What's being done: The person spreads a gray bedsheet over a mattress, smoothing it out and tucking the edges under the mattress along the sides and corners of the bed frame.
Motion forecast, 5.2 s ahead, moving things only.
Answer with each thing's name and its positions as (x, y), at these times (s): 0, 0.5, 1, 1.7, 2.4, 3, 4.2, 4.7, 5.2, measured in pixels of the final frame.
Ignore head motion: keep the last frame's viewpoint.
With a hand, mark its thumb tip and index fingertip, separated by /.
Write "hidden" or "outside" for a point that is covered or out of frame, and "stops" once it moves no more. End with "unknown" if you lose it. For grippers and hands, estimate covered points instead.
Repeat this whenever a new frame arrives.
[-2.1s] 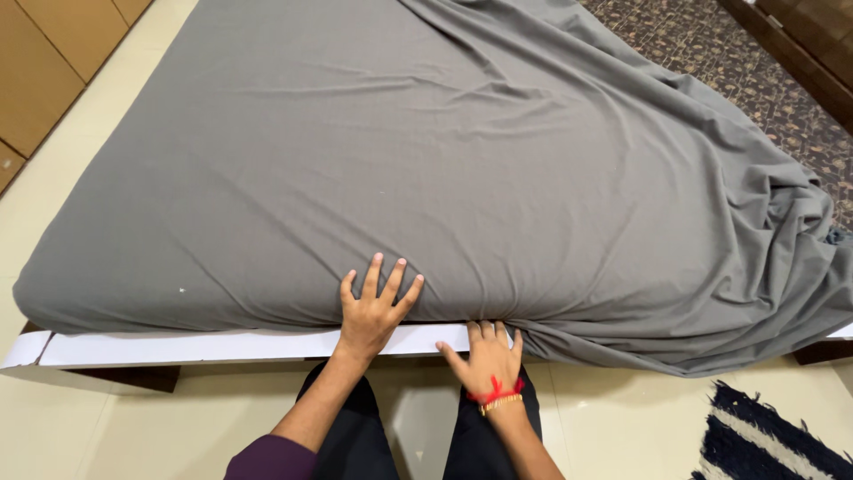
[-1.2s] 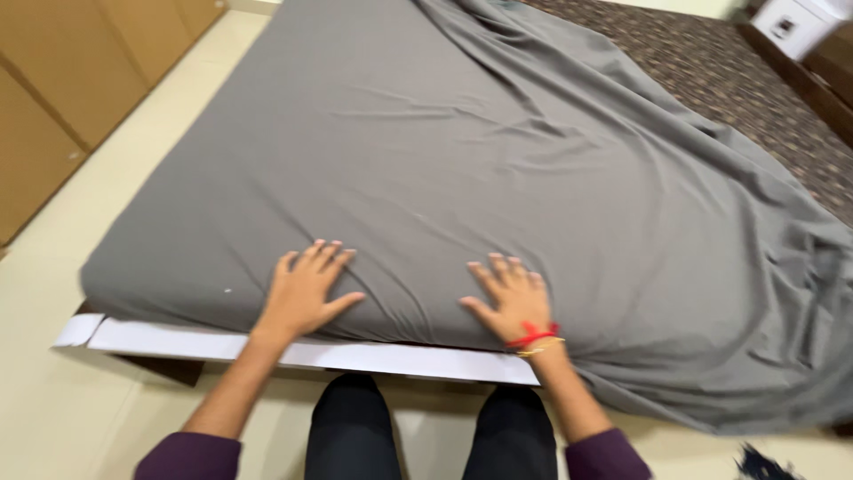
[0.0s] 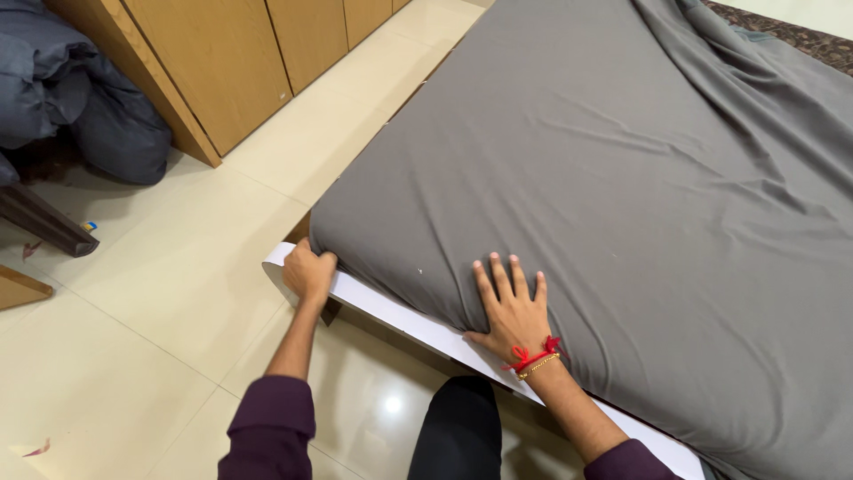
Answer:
gray bedsheet: (613, 213) (601, 208) (602, 208) (605, 209) (650, 246) (669, 256) (685, 284) (696, 267) (663, 250)
left hand: (325, 257)/(317, 253) (325, 251)/(305, 226) (326, 212)/(322, 213) (357, 233)/(349, 238) (417, 298)/(455, 253) (450, 292)/(450, 246) (729, 385)/(722, 326) (831, 422)/(816, 402) (576, 242)/(564, 201)
right hand: (467, 339)/(475, 262) (464, 331)/(468, 262) (463, 329)/(469, 261) (458, 327)/(469, 261) (480, 320)/(472, 283) (560, 337)/(592, 299) outside stops

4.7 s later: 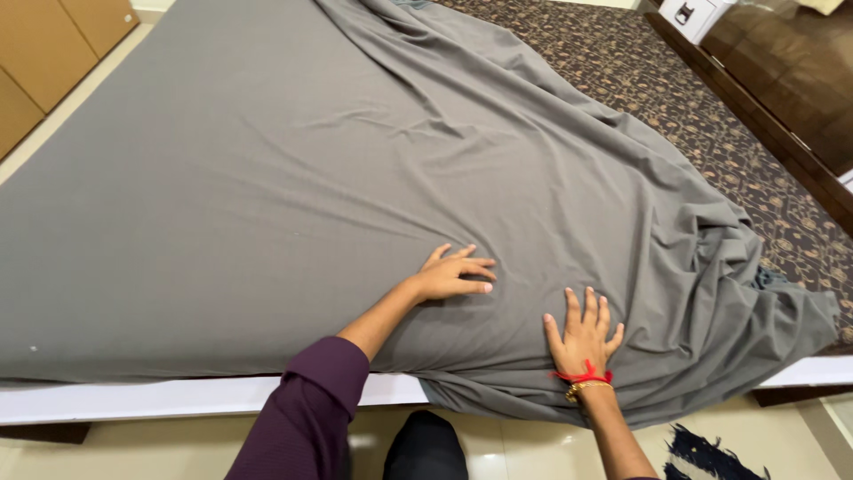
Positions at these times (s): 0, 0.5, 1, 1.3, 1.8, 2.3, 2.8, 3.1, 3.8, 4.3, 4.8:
gray bedsheet: (373, 213) (346, 210) (338, 192) (327, 178) (318, 164) (318, 171) (334, 192) (349, 182) (423, 197) (455, 206) (447, 217)
left hand: (488, 294)/(491, 282) (268, 234)/(248, 199) (321, 221)/(324, 191) (315, 210)/(302, 179) (318, 214)/(302, 181) (320, 213)/(304, 175) (322, 219)/(310, 180) (319, 222)/(309, 181) (515, 275)/(497, 221) (554, 286)/(544, 236) (557, 285)/(545, 236)
right hand: (547, 319)/(570, 291) (552, 315)/(577, 290) (340, 227)/(361, 196) (391, 181)/(417, 164) (310, 166)/(312, 146) (370, 228)/(388, 186) (544, 278)/(570, 257) (532, 273)/(562, 251) (531, 284)/(552, 252) (646, 259)/(657, 230) (731, 223)/(741, 219)

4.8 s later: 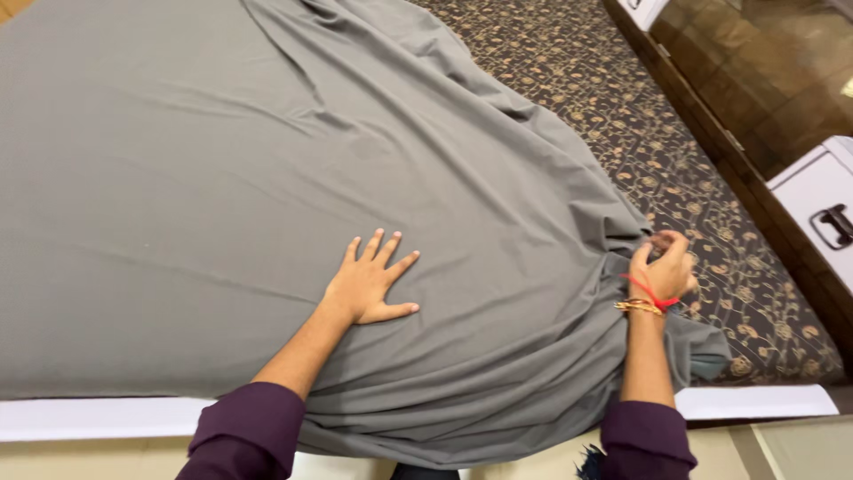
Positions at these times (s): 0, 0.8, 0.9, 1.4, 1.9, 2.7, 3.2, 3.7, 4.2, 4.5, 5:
gray bedsheet: (307, 227) (261, 197) (257, 196) (337, 215) (395, 233) (453, 235) (450, 225) (508, 230) (553, 234) (577, 230) (619, 248)
left hand: (417, 309)/(415, 251) (420, 310)/(415, 252) (419, 309)/(410, 252) (413, 307)/(414, 248) (440, 302)/(424, 250) (465, 305)/(446, 262) (654, 295)/(651, 254) (691, 279)/(697, 267) (700, 281)/(693, 260) (697, 263)/(711, 257) (770, 250)/(787, 246)
right hand: (637, 243)/(652, 238) (457, 282)/(473, 240) (450, 284)/(473, 233) (696, 254)/(699, 231) (692, 296)/(668, 279) (756, 321)/(760, 307) (726, 327)/(749, 310) (749, 327)/(762, 311) (804, 344)/(822, 328) (796, 346)/(795, 335) outside/(841, 354)

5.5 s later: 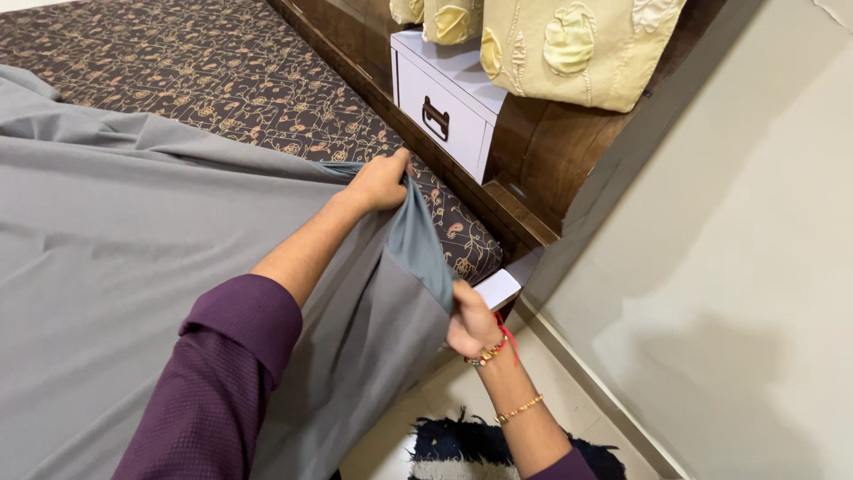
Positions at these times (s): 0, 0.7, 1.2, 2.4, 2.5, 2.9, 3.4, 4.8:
gray bedsheet: (180, 267) (137, 270) (122, 268) (199, 267) (210, 264) (217, 267) (198, 269) (222, 246)
left hand: (399, 183)/(406, 168) (388, 155)/(380, 138) (374, 141)/(371, 132) (440, 176)/(442, 169) (445, 155)/(444, 147) (435, 154)/(434, 136) (419, 152)/(420, 138) (418, 169)/(422, 163)
right hand: (443, 280)/(416, 278) (437, 262)/(386, 264) (398, 280)/(380, 280) (487, 285)/(502, 275) (476, 293)/(487, 265) (473, 294)/(446, 285) (430, 297)/(423, 283) (477, 296)/(478, 292)

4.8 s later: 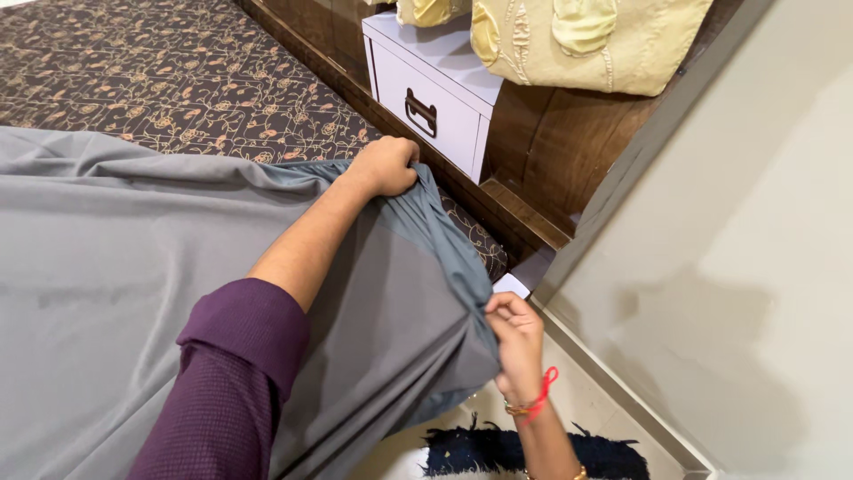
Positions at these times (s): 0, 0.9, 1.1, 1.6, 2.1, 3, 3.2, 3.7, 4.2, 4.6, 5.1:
gray bedsheet: (193, 280) (218, 274) (218, 273) (215, 265) (215, 276) (223, 277) (223, 277) (206, 279) (169, 279) (160, 266) (163, 270)
left hand: (408, 172)/(411, 164) (414, 174)/(418, 161) (416, 181)/(418, 165) (467, 233)/(445, 218) (464, 195)/(447, 198) (451, 199)/(443, 198) (449, 198)/(440, 193) (447, 193)/(429, 190) (343, 187)/(344, 139) (317, 158)/(317, 163) (341, 170)/(339, 143)
right hand: (484, 309)/(485, 306) (499, 291)/(504, 265) (506, 284)/(508, 256) (500, 285)/(507, 258) (501, 281)/(492, 283) (476, 302)/(489, 289) (475, 305)/(490, 288) (417, 240)/(455, 205) (400, 218)/(452, 218) (407, 206)/(442, 203) (412, 204)/(428, 185)

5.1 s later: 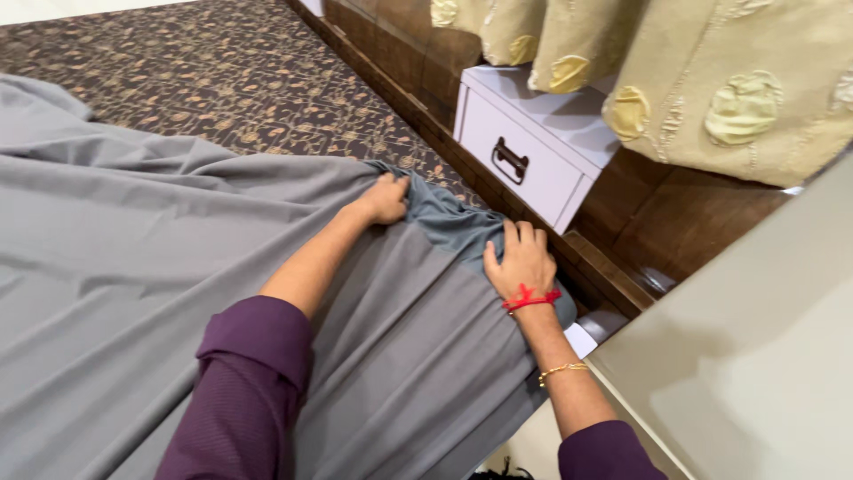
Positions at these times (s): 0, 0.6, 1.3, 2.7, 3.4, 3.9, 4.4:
gray bedsheet: (240, 280) (75, 372) (57, 418) outside outside outside outside
left hand: (408, 200)/(408, 174) (200, 357)/(163, 340) (177, 309)/(171, 307) outside outside outside outside
right hand: (489, 243)/(504, 227) (503, 244)/(509, 229) (394, 197)/(399, 187) (348, 247)/(351, 231) outside outside outside

